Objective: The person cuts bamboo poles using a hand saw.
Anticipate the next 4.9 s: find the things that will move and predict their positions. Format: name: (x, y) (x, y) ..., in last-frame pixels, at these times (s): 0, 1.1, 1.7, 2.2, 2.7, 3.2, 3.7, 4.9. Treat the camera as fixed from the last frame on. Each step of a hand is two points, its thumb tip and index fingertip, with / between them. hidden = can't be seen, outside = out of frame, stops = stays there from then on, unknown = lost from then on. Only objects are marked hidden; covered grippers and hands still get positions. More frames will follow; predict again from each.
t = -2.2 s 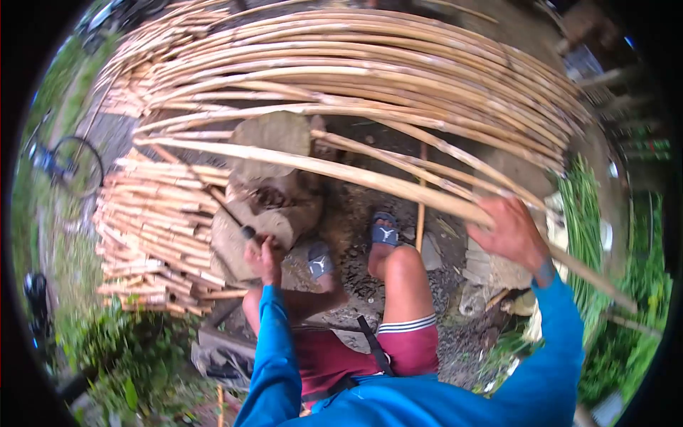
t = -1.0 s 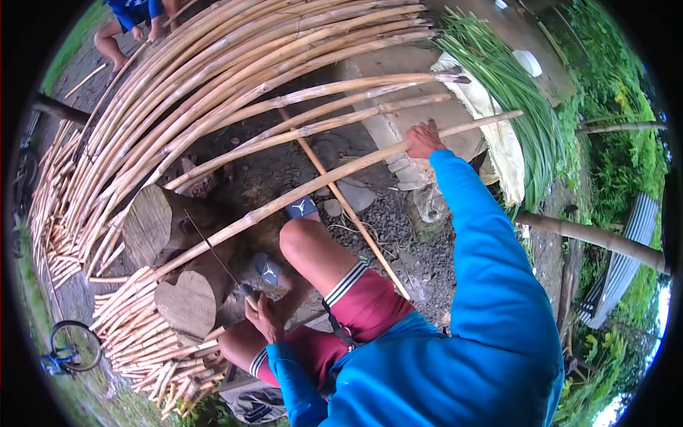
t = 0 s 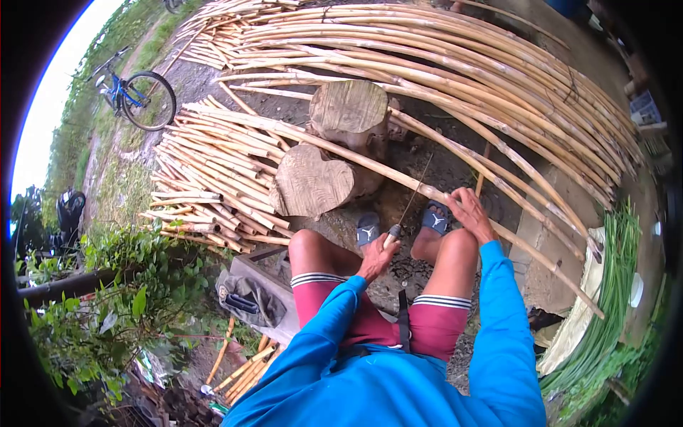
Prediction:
hand saw: (407, 208) (401, 204) (400, 203) (394, 212) (391, 209) (395, 208) (398, 201) (395, 211)
long bamboo pole: (411, 184) (457, 205) (411, 183) (410, 181) (448, 200) (453, 202) (429, 191) (422, 190)
left hand: (399, 242)/(391, 244) (390, 245)/(392, 238) (392, 232)/(385, 242) (386, 247)/(382, 248) (384, 243)/(376, 253) (389, 243)/(379, 252) (390, 235)/(381, 245) (386, 243)/(376, 251)
right hand: (448, 201)/(457, 199) (421, 181)/(427, 193) (415, 181)/(427, 191) (415, 180)/(427, 192) (416, 182)/(428, 193) (418, 185)/(430, 194) (417, 183)/(428, 192) (428, 195)/(435, 194)

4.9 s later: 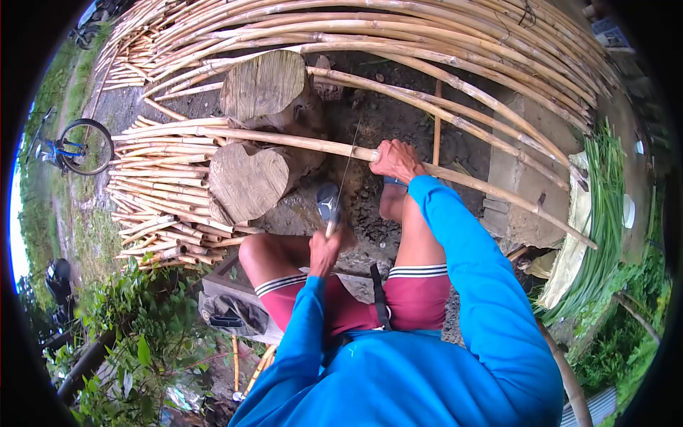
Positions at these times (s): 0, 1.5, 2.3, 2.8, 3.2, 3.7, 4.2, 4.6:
hand saw: (343, 186) (346, 194) (354, 171) (348, 182) (342, 201) (354, 159) (343, 192) (349, 166)
left hand: (342, 224)/(334, 234) (345, 235)/(340, 242) (348, 228)/(342, 234) (344, 233)/(340, 232) (342, 240)/(338, 242) (347, 215)/(341, 223) (343, 233)/(335, 237) (347, 219)/(338, 219)
right hand: (375, 160)/(384, 155) (384, 171)/(387, 167) stops

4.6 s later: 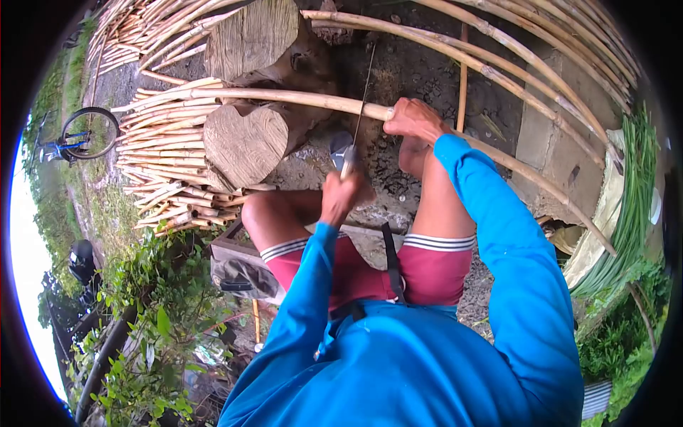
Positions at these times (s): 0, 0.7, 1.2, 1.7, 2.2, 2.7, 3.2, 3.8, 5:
hand saw: (360, 118) (358, 136) (362, 112) (352, 156) (359, 133) (364, 115) (343, 119) (288, 133) (329, 129)
left hand: (357, 179)/(349, 178) (355, 184)/(352, 187) (356, 173)/(356, 170) (353, 197)/(349, 196) (357, 184)/(354, 190) (361, 171)/(357, 178) (344, 182)/(345, 186) (320, 183)/(321, 196) (341, 190)/(341, 187)
right hand: (396, 127)/(398, 123) (392, 127)/(400, 125) (391, 128)/(398, 126) (394, 131)/(402, 130) (393, 128)/(405, 129) (398, 131)/(409, 132) (391, 128)/(402, 127) (387, 137)/(403, 143) (384, 132)/(405, 129)

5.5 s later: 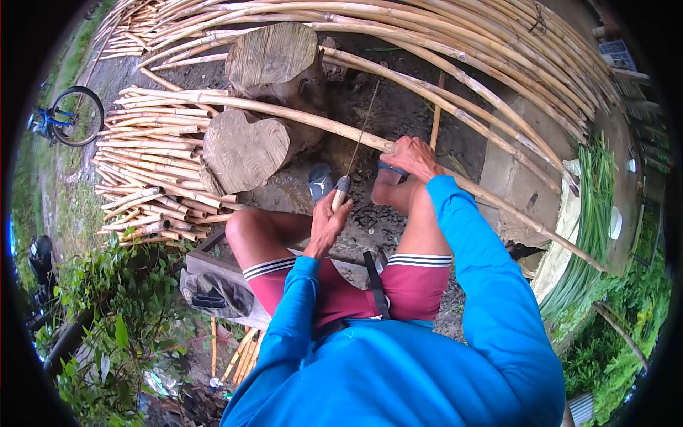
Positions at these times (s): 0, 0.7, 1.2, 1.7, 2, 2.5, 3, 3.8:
hand saw: (355, 151) (366, 144) (363, 140) (364, 133) (363, 130) (363, 129) (363, 130) (356, 146)
left hand: (351, 201)/(347, 205) (358, 188)/(351, 193) (359, 185)/(352, 193) (359, 179)/(352, 187) (358, 175)/(351, 184) (357, 176)/(352, 186) (357, 176)/(351, 185) (348, 193)/(341, 201)

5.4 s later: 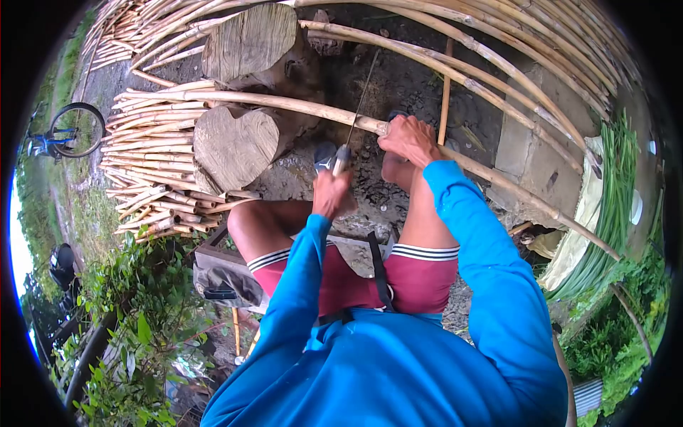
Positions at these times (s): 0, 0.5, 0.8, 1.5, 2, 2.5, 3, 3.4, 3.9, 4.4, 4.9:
hand saw: (353, 125) (342, 161) (339, 157) (353, 118) (346, 148) (341, 154) (354, 116) (353, 133) (341, 159) (355, 107) (345, 163)
left hand: (347, 182)/(343, 183) (339, 207)/(336, 211) (336, 208)/(331, 218) (349, 192)/(341, 187) (343, 197)/(340, 193) (339, 203)/(335, 205) (347, 189)/(339, 186) (353, 189)/(344, 191) (341, 203)/(336, 206) (349, 181)/(343, 178) (344, 201)/(338, 206)

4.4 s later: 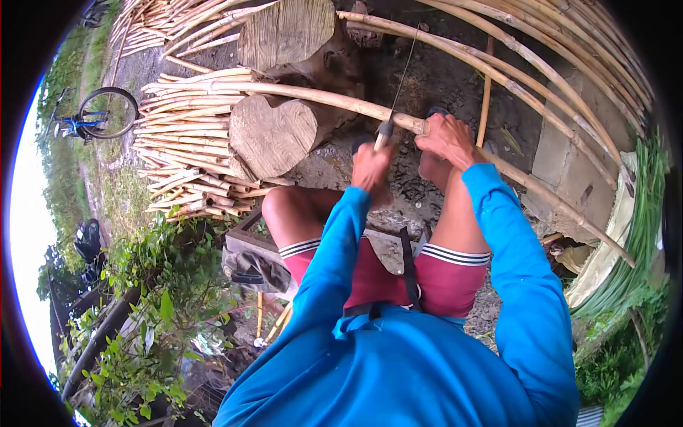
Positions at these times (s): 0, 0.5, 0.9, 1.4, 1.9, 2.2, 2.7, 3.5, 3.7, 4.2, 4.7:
hand saw: (395, 102) (383, 159) (392, 117) (396, 110) (404, 132) (390, 150) (265, 145) (216, 165) (214, 166) (212, 174) (214, 166)
long bamboo pole: (407, 122) (411, 123) (409, 121) (417, 107) (485, 152) (522, 212) (514, 234) (350, 76) (245, 84) (198, 150) (180, 136)
left hand: (386, 177)/(380, 173) (380, 197)/(373, 202) (384, 174)/(379, 177) (388, 166)/(382, 175) (391, 187)/(385, 182) (376, 207)/(374, 201) (300, 186)/(305, 194) (253, 187)/(264, 199) (251, 186)/(262, 198) (243, 187)/(253, 198) (246, 181)/(256, 193)
right hand: (424, 138)/(432, 132) (427, 136)/(434, 129) (422, 138)/(433, 131) (423, 129)/(434, 127) (459, 124)/(461, 131) (506, 138)/(508, 148) (453, 184)/(468, 193) (339, 272)/(342, 262) (322, 252)/(326, 245) (284, 195)/(283, 188) (251, 138)/(240, 150)

